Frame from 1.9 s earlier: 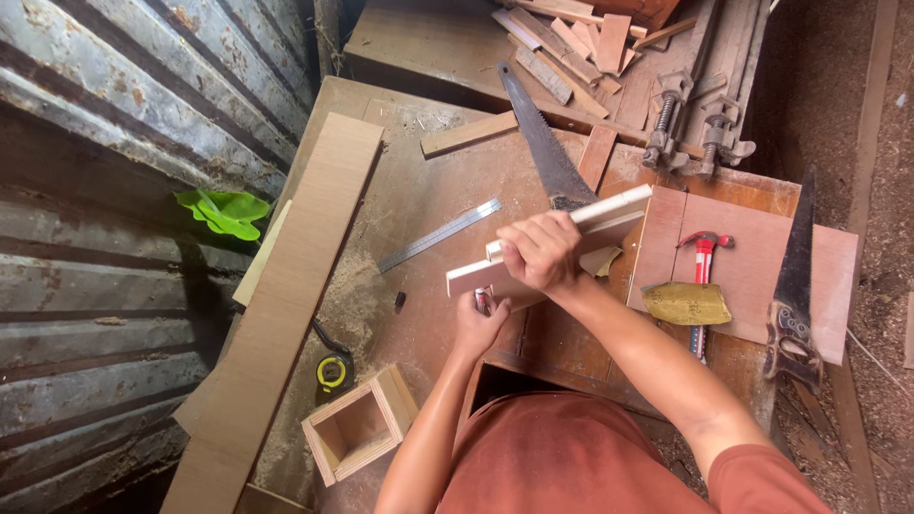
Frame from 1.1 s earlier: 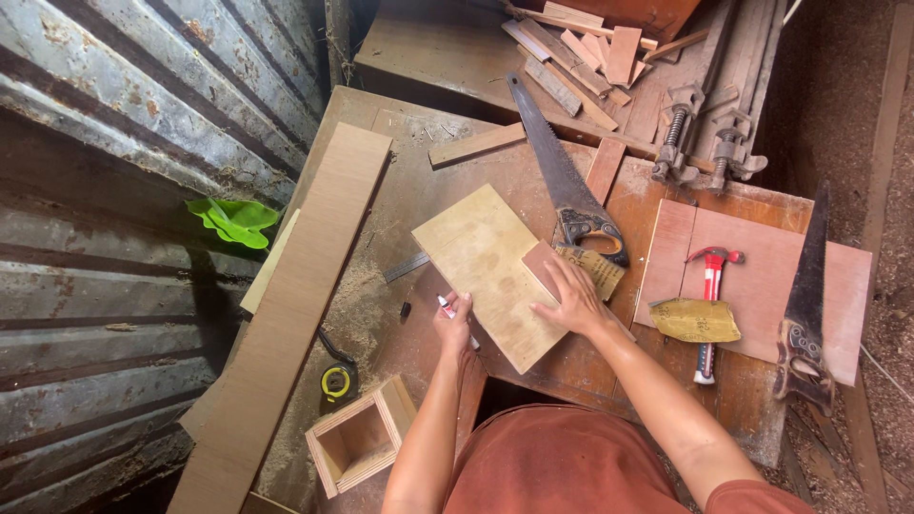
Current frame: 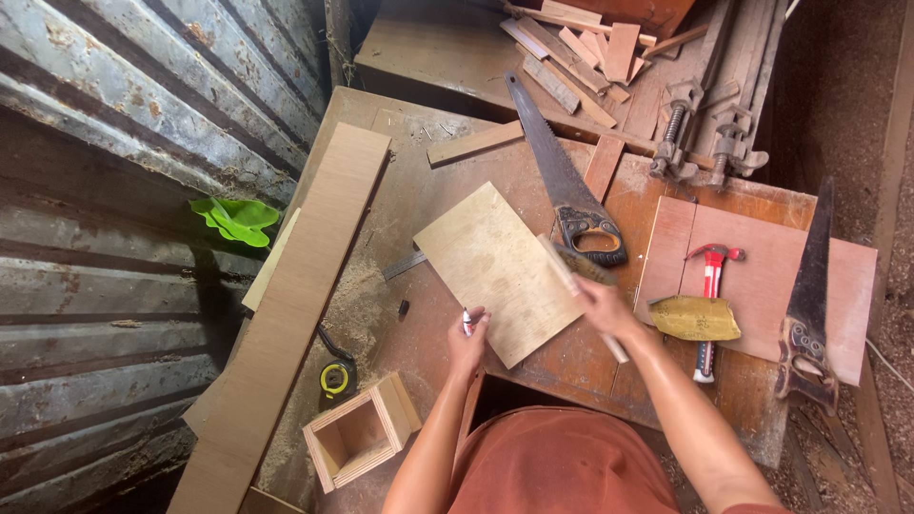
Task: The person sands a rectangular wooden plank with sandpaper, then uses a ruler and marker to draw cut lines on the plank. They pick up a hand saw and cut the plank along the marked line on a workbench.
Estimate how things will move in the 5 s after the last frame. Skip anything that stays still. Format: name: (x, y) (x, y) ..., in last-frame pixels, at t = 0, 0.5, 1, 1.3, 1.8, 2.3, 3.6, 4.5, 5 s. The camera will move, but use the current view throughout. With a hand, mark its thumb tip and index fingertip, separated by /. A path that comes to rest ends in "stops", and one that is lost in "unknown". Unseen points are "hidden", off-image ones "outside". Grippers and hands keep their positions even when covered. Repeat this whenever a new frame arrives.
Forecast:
small pinkish wooden plank: (581, 297) (565, 290) (534, 305) (538, 313) (538, 313) (538, 313) (538, 313) (547, 321) (530, 321)
white marker pen: (467, 324) (465, 322) (485, 335) (488, 336) (513, 319) (541, 319) (596, 332) (649, 277) (634, 262)
black marker cap: (404, 307) (404, 307) (404, 307) (404, 307) (407, 311) (490, 313) (578, 319) (645, 250) (635, 240)
left hand: (485, 317)/(482, 310) (480, 319)/(480, 310) (468, 319)/(483, 312) (476, 324)/(484, 313) (411, 310)/(404, 298) (491, 320)/(480, 316) (581, 327)/(574, 309) (572, 350)/(579, 310) (563, 334)/(553, 291)
right hand: (581, 292)/(580, 278) (568, 297)/(580, 271) (536, 329)/(534, 283) (496, 337)/(493, 331) (519, 322)/(521, 321) (547, 323)/(547, 319) (601, 341)/(597, 336) (620, 326)/(634, 297) (627, 285)/(641, 277)

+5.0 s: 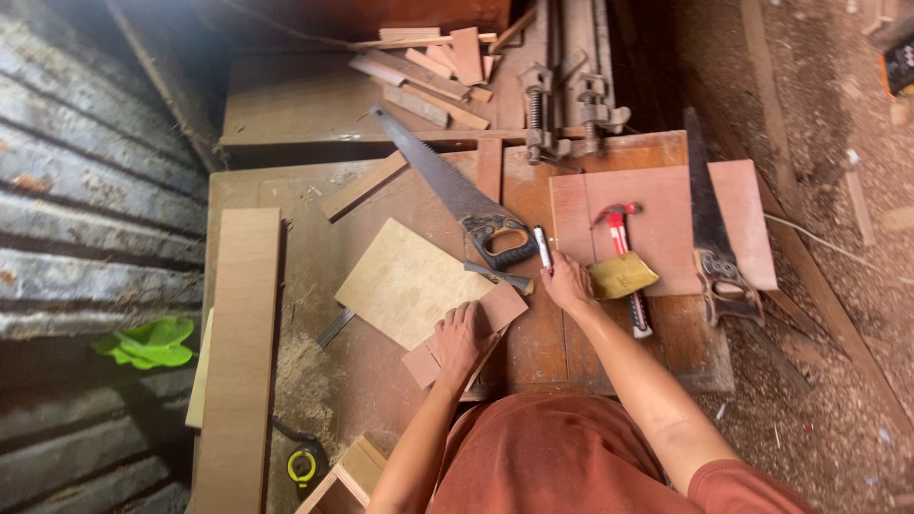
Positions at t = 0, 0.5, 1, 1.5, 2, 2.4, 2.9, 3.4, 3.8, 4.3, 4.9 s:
small pinkish wooden plank: (464, 334) (461, 328) (467, 319) (464, 313) (472, 296) (474, 288) (461, 307) (441, 287) stops
pale yellow plywood board: (421, 293) (421, 293) (421, 293) (421, 293) (421, 293) (427, 267) stops
white marker pen: (543, 248) (559, 274) (439, 333) (442, 312) (449, 297) (448, 282) (437, 323) (430, 304) (457, 305) (459, 303) (454, 293)
black marker cap: (537, 228) (532, 276) (419, 312) (421, 290) (433, 273) (439, 259) (413, 308) (405, 283) (427, 300) (429, 303) (426, 320)
steel ruler: (334, 328) (334, 328) (364, 298) (365, 282) (346, 311) (349, 303) (365, 296) (380, 293) (378, 292) (383, 296) (376, 287)
left hand: (496, 337)/(474, 299) (358, 321)/(328, 308) (367, 320)/(352, 322) (375, 334)/(360, 342) (341, 362)/(353, 367) (362, 355)/(373, 360) (392, 343)/(400, 344) (414, 331)/(407, 339) (416, 325)/(389, 301) (418, 331)/(395, 308) (435, 320)/(430, 324)
right hand: (544, 272)/(554, 260) (537, 274)/(547, 275) (437, 352)/(424, 328) (438, 338)/(423, 304) (439, 327)/(433, 289) (440, 306)/(437, 275) (439, 344)/(419, 324) (430, 313)/(413, 298) (444, 303)/(439, 301) (448, 305)/(441, 301) (444, 291)/(445, 308)

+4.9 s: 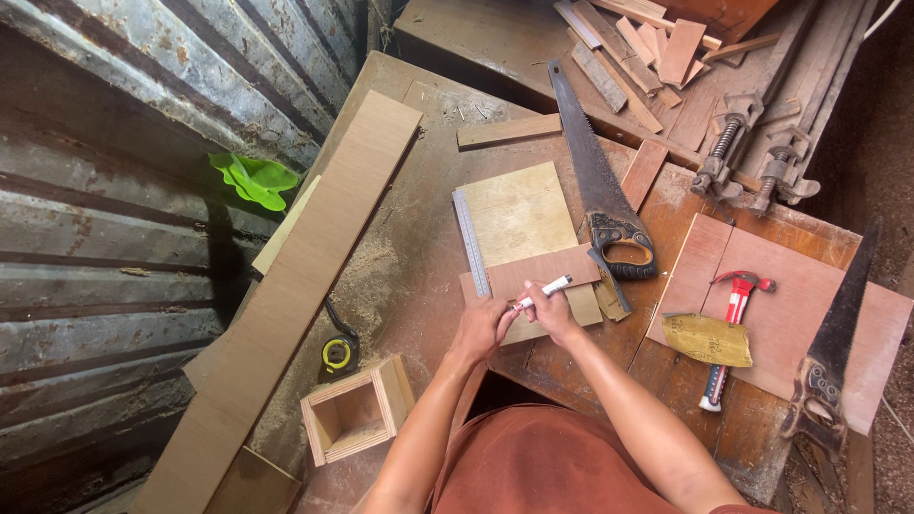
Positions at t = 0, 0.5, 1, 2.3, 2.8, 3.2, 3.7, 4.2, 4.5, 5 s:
white marker pen: (541, 293) (594, 252) (520, 290) (508, 297) (507, 297) (508, 294) (506, 279) stops
left hand: (518, 312)/(509, 312) (481, 309)/(486, 335) (474, 295)/(453, 262) (473, 302)/(461, 264) stops
right hand: (528, 285)/(521, 300) (587, 241)/(574, 253) (508, 288)/(506, 272) (497, 297)/(496, 279) (497, 296)/(497, 278) (499, 290)/(492, 276) (495, 273)/(484, 264) stops

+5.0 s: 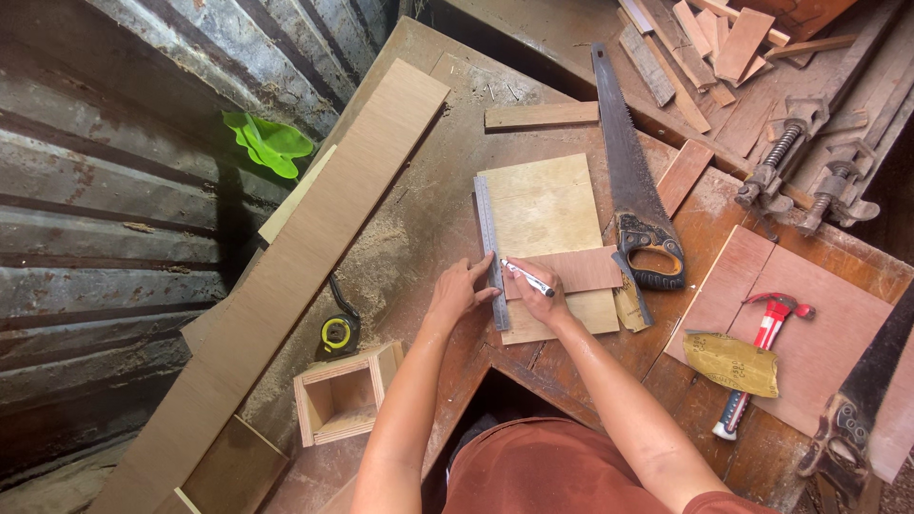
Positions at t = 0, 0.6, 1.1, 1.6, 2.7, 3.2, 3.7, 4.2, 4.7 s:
white marker pen: (527, 277) (525, 277) (527, 276) (529, 276) (536, 306) (548, 309) (547, 293) stops
steel ruler: (491, 253) (491, 252) (492, 252) (494, 251) (495, 248) (497, 247) (496, 247) (511, 234) (473, 228)
left hand: (499, 294)/(491, 253) (499, 294)/(491, 253) (499, 294)/(492, 253) (500, 294)/(493, 254) (502, 291)/(496, 251) (502, 291)/(496, 250) (501, 289)/(495, 249) (476, 281)/(460, 285) (459, 288)/(451, 296)
right hand: (517, 271)/(510, 259) (515, 270)/(510, 259) (517, 270)/(511, 259) (518, 270)/(512, 259) (523, 299)/(516, 286) (538, 298)/(522, 294) (535, 291)/(534, 269) stops

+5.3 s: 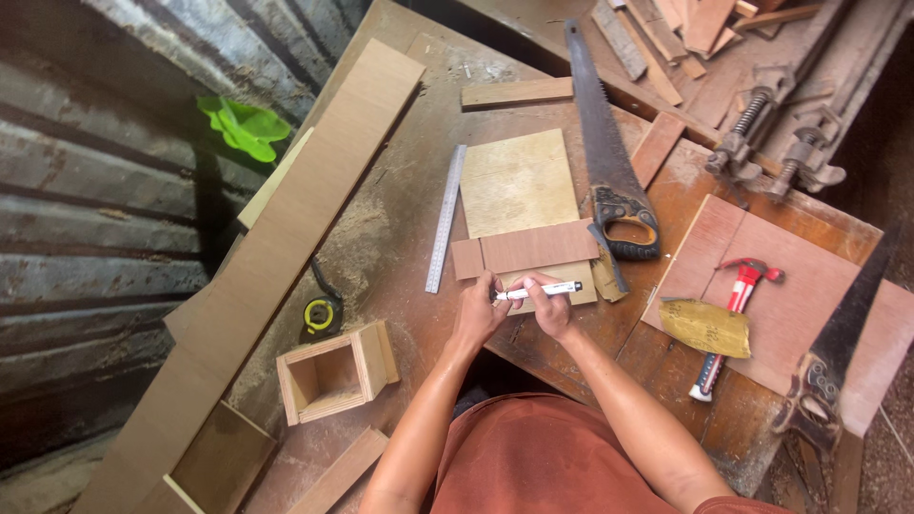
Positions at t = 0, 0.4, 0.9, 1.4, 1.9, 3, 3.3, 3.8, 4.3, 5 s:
small pinkish wooden plank: (526, 248) (526, 248) (526, 248) (526, 248) (532, 256) (537, 263) (553, 249) (571, 259) (581, 283) (572, 352)
white marker pen: (540, 290) (587, 306) (641, 328) (532, 239) (536, 218) (547, 203) stops
black marker cap: hidden hidden hidden (519, 268) (516, 234) (529, 223) stops
curled yellow sandpaper: (706, 327) (706, 327) (706, 327) (700, 338) (699, 327) (682, 284) (668, 273) stops
red claw hammer: (734, 308) (734, 308) (734, 308) (734, 308) (734, 308) (734, 308) (731, 309) (688, 295) (696, 291) (696, 291)
left hand: (509, 299)/(496, 290) (565, 304)/(559, 284) (628, 316)/(641, 297) (539, 263)/(533, 250) (538, 281)/(522, 239) (546, 289)/(514, 259) (564, 279)/(530, 251) (566, 271)/(561, 259) (551, 279)/(557, 272) (577, 386)/(554, 334)
right hand: (529, 281)/(513, 292) (574, 291)/(558, 298) (635, 312)/(613, 312) (652, 326)/(681, 315) (660, 324)/(686, 300) (696, 307)/(721, 290) (705, 338)/(737, 332) (660, 320)/(686, 308) (656, 300)/(646, 290) (636, 315)/(622, 304)

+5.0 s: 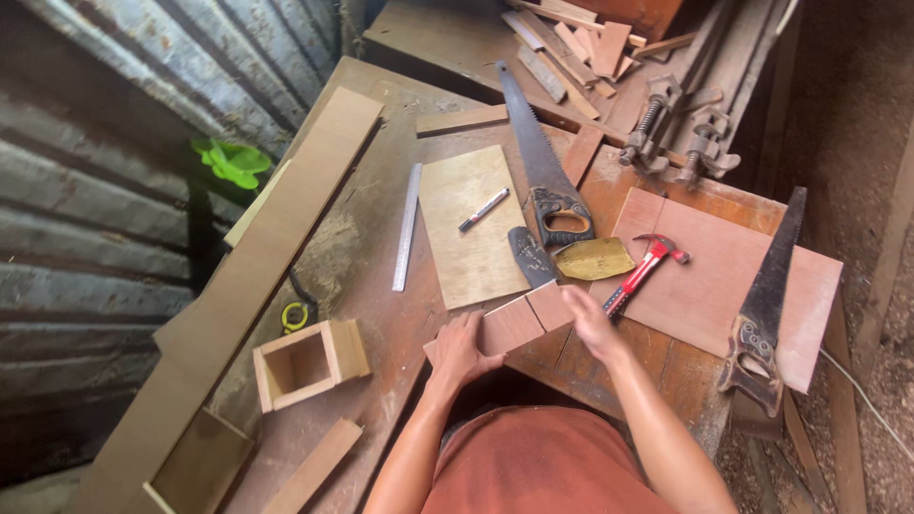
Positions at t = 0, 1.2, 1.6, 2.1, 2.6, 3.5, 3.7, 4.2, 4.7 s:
small pinkish wooden plank: (500, 327) (566, 361) (577, 354) (578, 354) (594, 351) (552, 382) (501, 426) outside outside
dark wooden-handled hand saw: (764, 300) (817, 305) (749, 279) (751, 282) (751, 289) (773, 318) (659, 335) (326, 509) outside
left hand: (504, 356)/(482, 311) (582, 388)/(539, 353) (595, 382)/(548, 346) (595, 384)/(548, 348) (606, 378)/(564, 342) (574, 410)/(527, 377) (526, 451)/(475, 423) outside outside
right hand: (566, 292)/(557, 286) (697, 349)/(714, 329) (673, 351)/(678, 329) (664, 360)/(704, 323) (663, 363)/(703, 325) (675, 354)/(694, 352) (600, 386)/(613, 377) (419, 513)/(414, 503) outside

